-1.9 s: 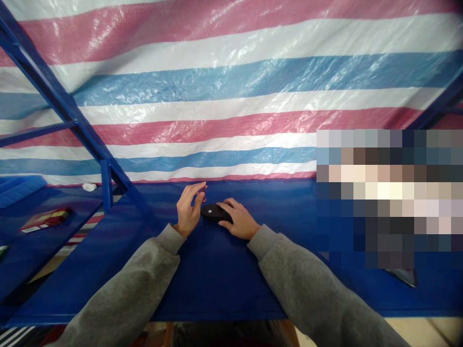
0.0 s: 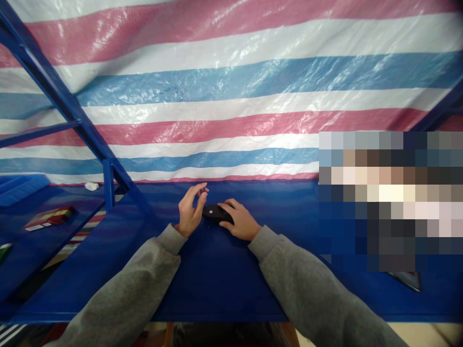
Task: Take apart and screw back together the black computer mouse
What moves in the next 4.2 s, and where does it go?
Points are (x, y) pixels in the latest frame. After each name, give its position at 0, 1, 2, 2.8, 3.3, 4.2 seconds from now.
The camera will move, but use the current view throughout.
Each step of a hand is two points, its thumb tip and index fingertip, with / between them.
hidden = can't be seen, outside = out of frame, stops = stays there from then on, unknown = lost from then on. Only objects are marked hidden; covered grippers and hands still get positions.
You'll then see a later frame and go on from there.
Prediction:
small screwdriver: (203, 196) (203, 197) (202, 197) (203, 196) (203, 196) (186, 217)
left hand: (204, 195)/(206, 185) (203, 195)/(207, 185) (202, 195)/(206, 185) (202, 194)/(205, 185) (202, 195)/(202, 184) (197, 189)/(197, 185)

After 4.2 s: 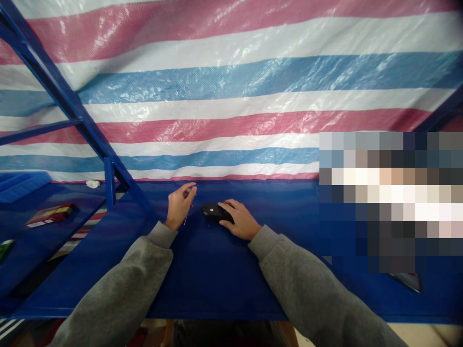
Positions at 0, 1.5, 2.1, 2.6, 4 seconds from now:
small screwdriver: (186, 216) hidden hidden hidden (196, 228)
black mouse base: (217, 211) (216, 218) stops
left hand: (197, 188)/(197, 183) (215, 224)/(215, 207) (214, 227)/(218, 205) (213, 227)/(218, 206) (208, 202)/(211, 194)
right hand: (220, 222)/(218, 204) (219, 221)/(219, 204) (220, 225)/(218, 205) (221, 224)/(219, 204) (232, 203)/(226, 192)

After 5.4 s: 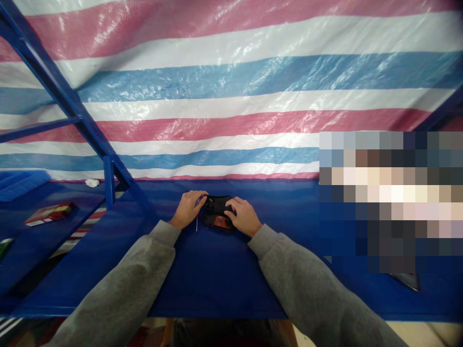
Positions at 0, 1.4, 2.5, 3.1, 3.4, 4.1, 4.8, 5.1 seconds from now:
orange and green circuit board: (221, 222) (218, 209) (219, 204) stops
left hand: (206, 198)/(208, 196) (217, 217)/(219, 205) (216, 210)/(217, 198) (214, 208)/(218, 206) (215, 209)/(219, 202) (216, 213)/(221, 198) stops
right hand: (227, 211)/(226, 208) (222, 214)/(224, 208) (225, 208)/(223, 193) (225, 208)/(220, 198) (225, 207)/(222, 201) stops

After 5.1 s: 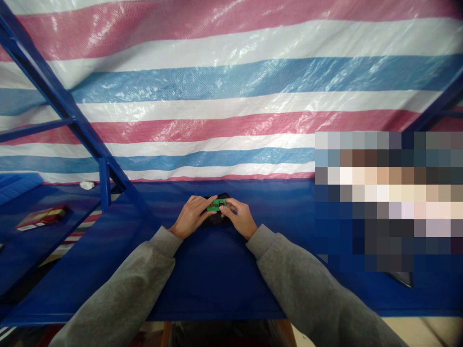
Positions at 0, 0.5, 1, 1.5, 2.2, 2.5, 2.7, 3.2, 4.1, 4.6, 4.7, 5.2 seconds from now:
orange and green circuit board: (218, 204) (218, 207) (218, 206) (218, 205) (218, 205) (218, 206) (217, 206) (217, 207) (219, 214) stops
left hand: (214, 213)/(218, 196) (211, 209)/(215, 205) (213, 212)/(216, 202) (213, 212)/(217, 198) (214, 214)/(217, 198) (213, 215)/(218, 199) (214, 214)/(217, 200) (214, 214)/(218, 201) (218, 225)/(221, 199) (217, 225)/(221, 200) (217, 225)/(221, 200) (209, 203)/(211, 201)
right hand: (221, 208)/(219, 204) (217, 214)/(218, 203) (218, 211)/(220, 210) (220, 210)/(220, 210) (222, 208)/(221, 211) (219, 210)/(223, 213) (220, 210)/(222, 212) (221, 211)/(218, 202) (227, 217)/(225, 212) stops

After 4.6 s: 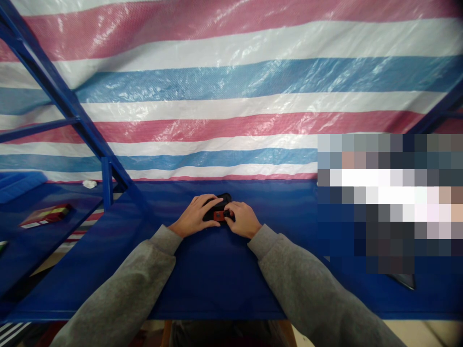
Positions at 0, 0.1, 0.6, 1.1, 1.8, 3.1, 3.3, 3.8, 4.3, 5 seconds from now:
black mouse top shell: (221, 199) (221, 199) (219, 201) (220, 200) (219, 200) (215, 193) (215, 194) (219, 201) (217, 205) (218, 211)
left hand: (219, 225)/(222, 200) (219, 225)/(222, 200) (210, 203)/(212, 201) (211, 205)/(212, 203) (211, 207)/(212, 206) (206, 199)/(207, 197) (204, 197)/(206, 197) (213, 207)/(212, 193) (213, 216)/(215, 196) (214, 226)/(217, 200)
right hand: (228, 217)/(226, 213) (228, 217)/(225, 214) (228, 219)/(226, 214) (228, 219)/(226, 215) (228, 219)/(226, 215) (225, 215)/(224, 211) (233, 203)/(229, 194) (228, 201)/(232, 196) (221, 211)/(225, 191) (220, 220)/(220, 200)

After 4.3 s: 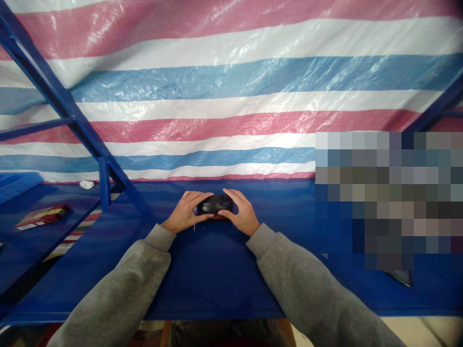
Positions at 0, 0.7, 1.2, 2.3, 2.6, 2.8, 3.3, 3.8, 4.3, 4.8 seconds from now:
left hand: (211, 216)/(213, 195) (212, 226)/(216, 199) (212, 223)/(217, 201) (211, 224)/(215, 203) (211, 224)/(215, 204) (212, 224)/(215, 203) (212, 224)/(215, 203) (212, 224)/(214, 204) (212, 223)/(214, 202) (212, 220)/(213, 200)
right hand: (219, 211)/(223, 191) (218, 219)/(218, 199) (218, 221)/(217, 203) (219, 223)/(217, 205) (218, 223)/(218, 205) (219, 223)/(217, 206) (219, 223)/(217, 205) (218, 222)/(217, 205) (219, 221)/(217, 203) (223, 220)/(217, 202)

